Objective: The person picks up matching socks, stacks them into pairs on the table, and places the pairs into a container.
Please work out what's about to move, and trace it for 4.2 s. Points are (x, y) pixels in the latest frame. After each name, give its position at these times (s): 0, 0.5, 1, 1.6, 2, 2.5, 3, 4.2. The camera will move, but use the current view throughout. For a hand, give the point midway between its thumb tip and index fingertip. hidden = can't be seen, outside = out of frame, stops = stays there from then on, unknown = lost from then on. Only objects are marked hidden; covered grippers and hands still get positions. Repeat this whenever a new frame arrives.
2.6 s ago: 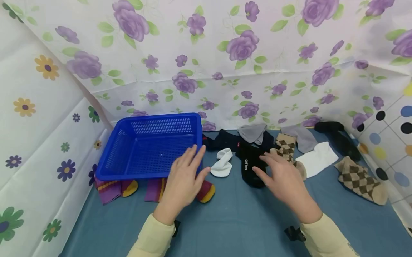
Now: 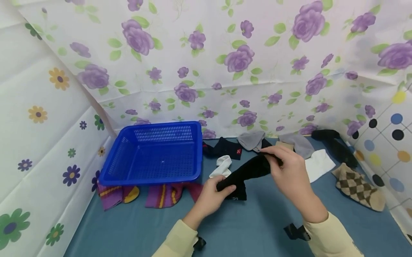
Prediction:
black ankle sock with white lettering: (245, 172) (242, 184) (241, 184) (243, 185) (238, 186) (238, 185) (239, 184) (242, 184)
left hand: (231, 183) (222, 177) (218, 180) (216, 182) (208, 186) (213, 190) (216, 193) (217, 192)
right hand: (260, 152) (265, 178) (264, 179) (268, 179) (265, 181) (258, 181) (255, 185) (259, 174)

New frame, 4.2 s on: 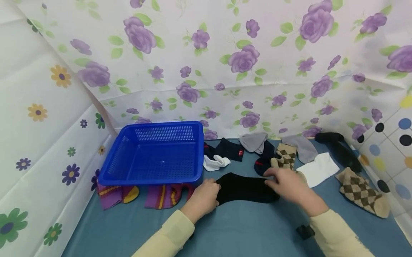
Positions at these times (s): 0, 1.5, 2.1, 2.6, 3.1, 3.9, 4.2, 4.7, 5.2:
black ankle sock with white lettering: (339, 148) (329, 141) (301, 131) (249, 150) (238, 169) (236, 171) (240, 166) (242, 164) (243, 159)
left hand: (217, 194) (216, 188) (218, 187) (223, 169) (225, 169) (230, 165) (229, 161) (226, 160) (219, 157)
right hand: (261, 177) (331, 149) (305, 120) (250, 142) (242, 157) (234, 167) (243, 164) (246, 159) (255, 153)

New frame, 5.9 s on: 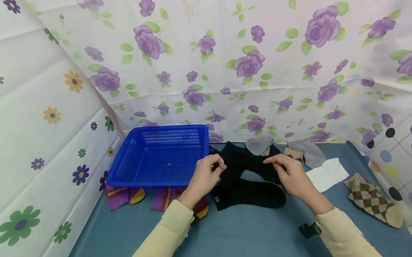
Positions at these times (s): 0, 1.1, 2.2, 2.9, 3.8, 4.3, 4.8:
black ankle sock with white lettering: (246, 162) (250, 177) (248, 189) stops
left hand: (222, 164) (224, 177) (221, 187) (219, 193) (218, 196) (221, 190) (217, 188)
right hand: (264, 162) (264, 174) (264, 187) (265, 188) (264, 193) (262, 189) (265, 186)

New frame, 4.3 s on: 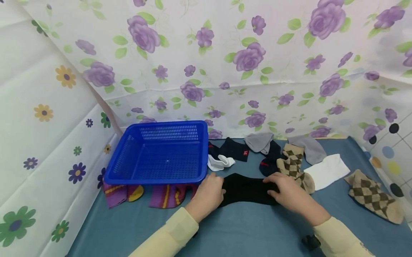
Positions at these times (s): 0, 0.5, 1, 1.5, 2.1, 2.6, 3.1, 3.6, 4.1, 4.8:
black ankle sock with white lettering: (248, 193) (248, 193) (248, 194) (247, 193) (247, 194) (248, 194) (246, 184) (208, 163) (170, 152) (159, 151)
black ankle sock with white lettering: (248, 188) (249, 189) (248, 189) (247, 189) (247, 191) (248, 191) (245, 182) (203, 163) (164, 149) (158, 148)
left hand: (221, 187) (216, 186) (216, 187) (218, 188) (218, 192) (220, 188) (218, 177) (185, 156) (153, 145) (141, 147)
right hand: (262, 186) (264, 183) (264, 183) (266, 189) (266, 192) (267, 189) (266, 179) (235, 162) (200, 151) (182, 150)

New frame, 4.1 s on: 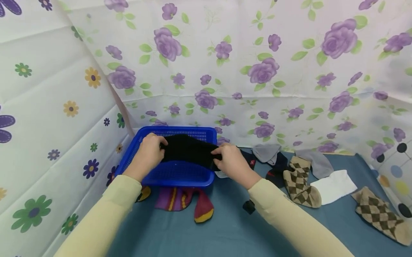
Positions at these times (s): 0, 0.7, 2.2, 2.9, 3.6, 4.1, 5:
black ankle sock with white lettering: (187, 153) (173, 154) (174, 163) (178, 164) stops
black ankle sock with white lettering: (187, 148) (173, 150) (174, 160) (178, 161) stops
navy sock with red marks: (278, 169) (278, 169) (278, 169) (278, 169) (278, 169) (278, 169) (280, 160)
left hand: (165, 147) (152, 148) (153, 156) (204, 134) (243, 173) (243, 190) (240, 190)
right hand: (210, 156) (192, 154) (195, 159) (215, 139) (252, 170) (260, 175) (269, 158)

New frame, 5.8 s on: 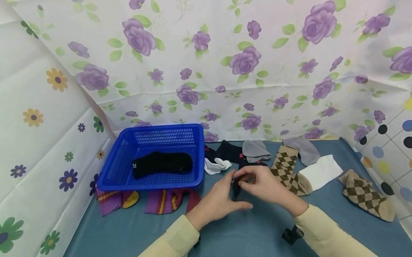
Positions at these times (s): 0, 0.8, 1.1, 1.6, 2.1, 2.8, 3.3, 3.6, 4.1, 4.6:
navy sock with red marks: (241, 177) (234, 181) (239, 180) (243, 181) (248, 180) (244, 180) (240, 181) (242, 177) (249, 181) (247, 185)
left hand: (238, 181) (225, 173) (219, 170) (216, 171) (221, 185) (241, 171) (231, 168) (218, 163) (218, 171) (217, 187)
right hand: (234, 177) (239, 179) (248, 174) (259, 184) (261, 173) (243, 166) (244, 185) (257, 178) (265, 178) (267, 183)

